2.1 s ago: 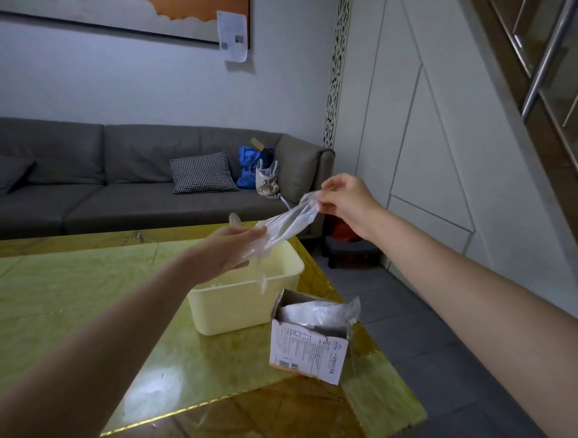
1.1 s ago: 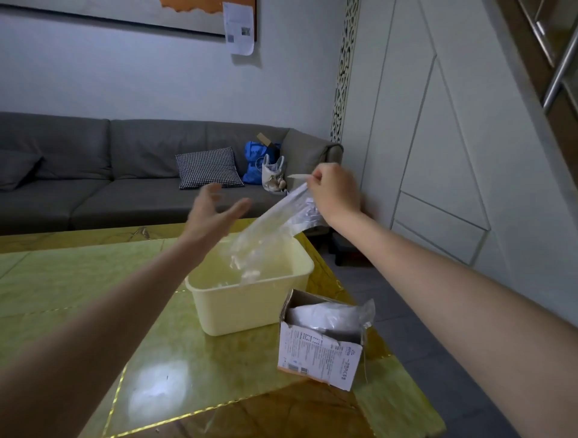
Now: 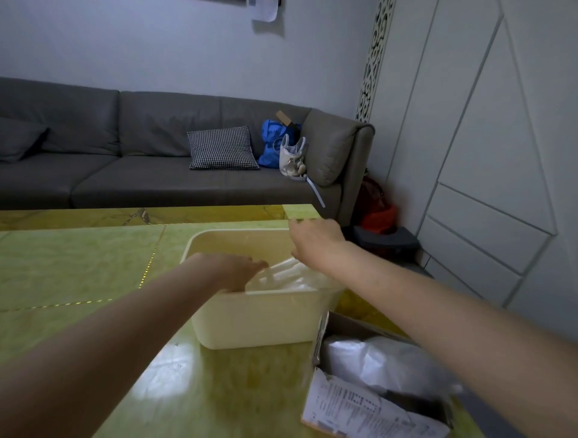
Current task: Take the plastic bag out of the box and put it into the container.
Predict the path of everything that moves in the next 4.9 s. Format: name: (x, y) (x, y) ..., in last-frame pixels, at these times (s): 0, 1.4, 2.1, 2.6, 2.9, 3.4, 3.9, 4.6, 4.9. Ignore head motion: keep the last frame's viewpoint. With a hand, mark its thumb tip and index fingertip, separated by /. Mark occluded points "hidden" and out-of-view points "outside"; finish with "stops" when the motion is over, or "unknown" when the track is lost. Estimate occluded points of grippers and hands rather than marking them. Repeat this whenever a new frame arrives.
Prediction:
clear plastic glove: hidden hidden (349, 374) (370, 367) (358, 254) (314, 236) (281, 216) (283, 285) (265, 292)
left hand: (242, 290)/(268, 260) (331, 335)/(338, 307) (348, 364)/(340, 351) (350, 400)/(351, 356) (388, 394)/(366, 332) (292, 214)/(301, 226) (151, 200)/(159, 211) (245, 303)/(264, 270) (251, 314)/(241, 290)
right hand: (298, 238)/(295, 225) (371, 351)/(355, 329) (346, 401)/(359, 366) (337, 306)/(349, 309) (378, 194)/(405, 185) (354, 195)/(345, 204) (354, 198)/(349, 214) (304, 241)/(294, 234) (289, 290)/(293, 284)

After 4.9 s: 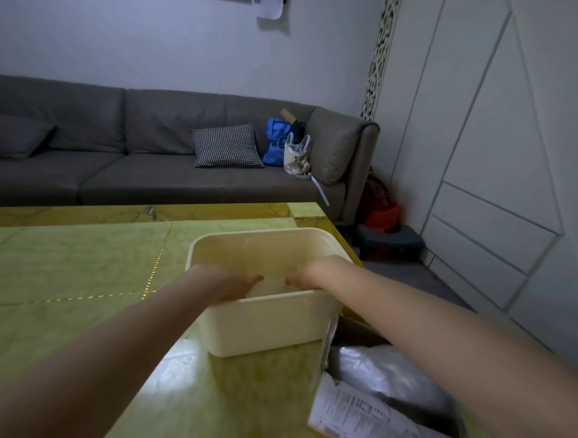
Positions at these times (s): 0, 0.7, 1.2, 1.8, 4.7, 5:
clear plastic glove: hidden hidden (365, 364) (403, 344) (268, 294) (269, 292)
left hand: (258, 308)/(248, 285) (312, 282)/(324, 269) (355, 377)/(351, 358) (366, 385)/(362, 343) (215, 300)/(241, 282) (233, 301)/(249, 273)
right hand: (295, 285)/(299, 279) (338, 284)/(354, 292) (387, 355)/(380, 348) (363, 282)/(368, 287) (300, 287)/(306, 286) (307, 287)/(303, 280)

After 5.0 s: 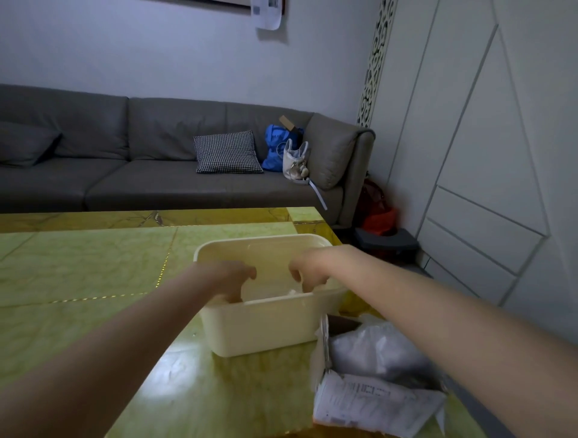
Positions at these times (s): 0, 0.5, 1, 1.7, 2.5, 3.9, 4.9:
clear plastic glove: hidden hidden (374, 351) (370, 274) (330, 279) (303, 250) (301, 188)
left hand: (238, 299)/(252, 274) (339, 319)/(348, 309) (345, 365)/(340, 327) (347, 303)/(340, 263) (295, 249)/(296, 257) (255, 197)/(264, 205) (238, 169)/(246, 165)
right hand: (306, 286)/(303, 279) (359, 353)/(374, 330) (332, 309)/(338, 308) (387, 212)/(390, 221) (406, 258)/(389, 221) (344, 345)/(352, 363) (367, 162)/(358, 149)

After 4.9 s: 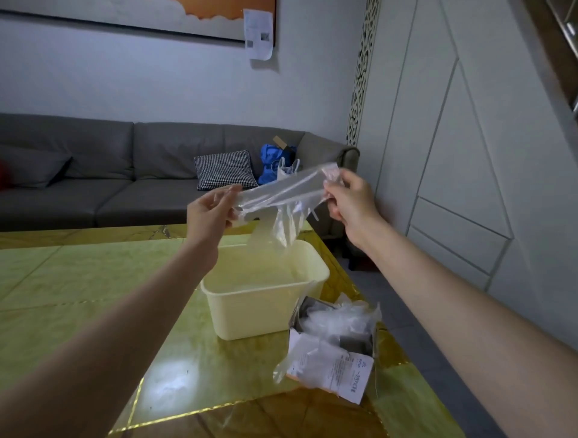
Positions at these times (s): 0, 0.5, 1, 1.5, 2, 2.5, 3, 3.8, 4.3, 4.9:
clear plastic glove: (282, 203) (259, 270) (270, 286) hidden hidden hidden hidden hidden hidden hidden
clear plastic glove: (312, 348) (312, 348) (312, 348) (312, 348) (312, 348) (335, 357) (353, 330) (330, 274) (302, 236) (288, 229)
cream plastic container: (264, 289) (264, 289) (264, 289) (264, 289) (264, 289) (248, 310) (245, 314) stops
left hand: (237, 191)/(242, 189) (252, 248)/(260, 240) (259, 293)/(273, 272) (238, 292)/(253, 279) (271, 285)/(282, 282) (251, 309)/(263, 304) (336, 297)/(342, 268) (320, 244)/(314, 246) (264, 233)/(270, 240) (241, 244)/(240, 242)
right hand: (328, 184)/(321, 175) (300, 259)/(295, 245) (284, 279)/(274, 277) (290, 284)/(287, 279) (316, 346)/(317, 313) (358, 366)/(334, 311) (359, 287)/(340, 271) (326, 247)/(336, 255) (362, 204)/(367, 214) (321, 222)/(321, 219)

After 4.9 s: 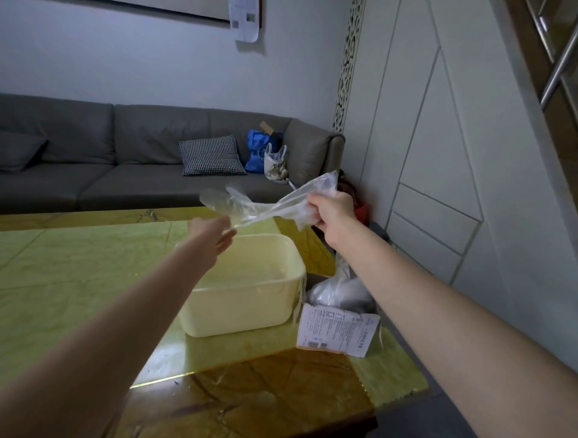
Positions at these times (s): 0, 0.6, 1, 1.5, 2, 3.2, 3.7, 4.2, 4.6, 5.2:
clear plastic glove: (275, 206) (256, 241) (240, 260) (242, 279) (228, 281) hidden hidden hidden hidden hidden
clear plastic glove: hidden hidden hidden hidden hidden (327, 227) (247, 197) (250, 206) (244, 233) (247, 275)
left hand: (231, 220)/(230, 219) (243, 228)/(240, 226) (214, 214)/(219, 206) (228, 292)/(239, 269) (269, 250)/(278, 244) (310, 243)/(314, 236) (234, 192)/(238, 190) (218, 187)/(221, 186) (196, 207)/(205, 211) (213, 287)/(236, 268)
right hand: (305, 200)/(305, 197) (272, 192)/(271, 189) (280, 234)/(276, 241) (258, 263)/(251, 257) (282, 245)/(295, 235) (330, 152)/(333, 155) (251, 191)/(277, 188) (286, 199)/(288, 199) (295, 204)/(293, 206) (277, 248)/(270, 249)

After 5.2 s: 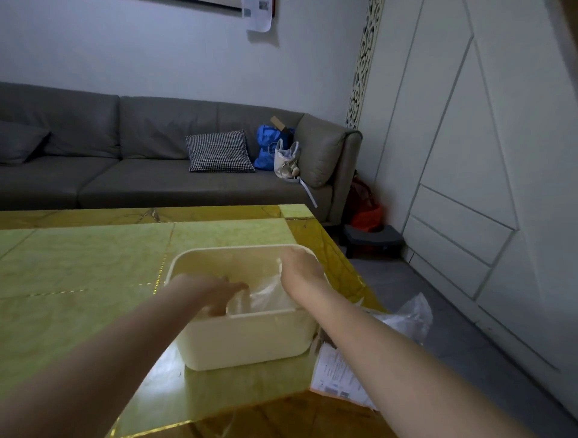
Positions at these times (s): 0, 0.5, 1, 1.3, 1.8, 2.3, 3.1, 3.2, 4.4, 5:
clear plastic glove: (260, 296) (251, 305) (243, 308) hidden hidden hidden hidden hidden hidden hidden
clear plastic glove: hidden hidden hidden hidden (370, 299) (350, 227) (311, 246) (308, 245) (303, 224) (246, 277)
left hand: (219, 308)/(246, 283) (216, 317)/(217, 308) (270, 265)/(285, 267) (347, 309)/(345, 293) (354, 327)/(348, 310) (346, 243)/(352, 251) (307, 250)/(308, 252) (307, 256)/(304, 258) (255, 222)/(249, 220) (230, 239)/(227, 218)
right hand: (296, 264)/(287, 263) (291, 302)/(298, 306) (312, 276)/(321, 274) (357, 325)/(344, 293) (350, 254)/(334, 245) (367, 202)/(357, 200) (375, 271)/(363, 280) (349, 328)/(349, 343) (350, 238)/(353, 240) (284, 256)/(287, 264)

